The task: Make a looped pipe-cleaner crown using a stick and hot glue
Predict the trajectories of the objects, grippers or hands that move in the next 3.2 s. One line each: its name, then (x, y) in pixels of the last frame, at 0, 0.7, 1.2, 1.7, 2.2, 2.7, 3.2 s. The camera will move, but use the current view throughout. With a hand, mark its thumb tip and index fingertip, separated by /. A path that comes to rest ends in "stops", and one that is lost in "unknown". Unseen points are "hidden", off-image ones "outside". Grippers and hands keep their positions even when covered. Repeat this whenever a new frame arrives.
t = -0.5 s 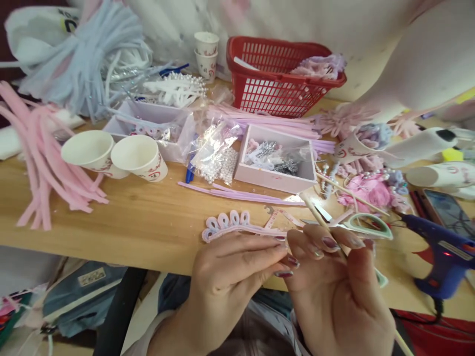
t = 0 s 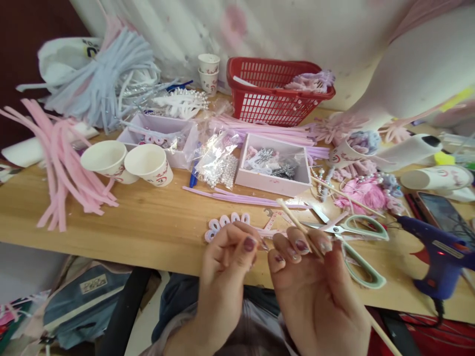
long wooden stick: (338, 276) (368, 281) (369, 285) (371, 290) (291, 264) (289, 257) (293, 255)
looped pink and blue pipe-cleaner crown: (235, 222) (235, 222) (235, 222) (235, 222) (247, 221) (247, 217) (248, 216)
left hand: (251, 235)/(253, 258) (136, 213)/(152, 270) unknown
right hand: (334, 243)/(321, 252) (325, 245)/(325, 242) unknown

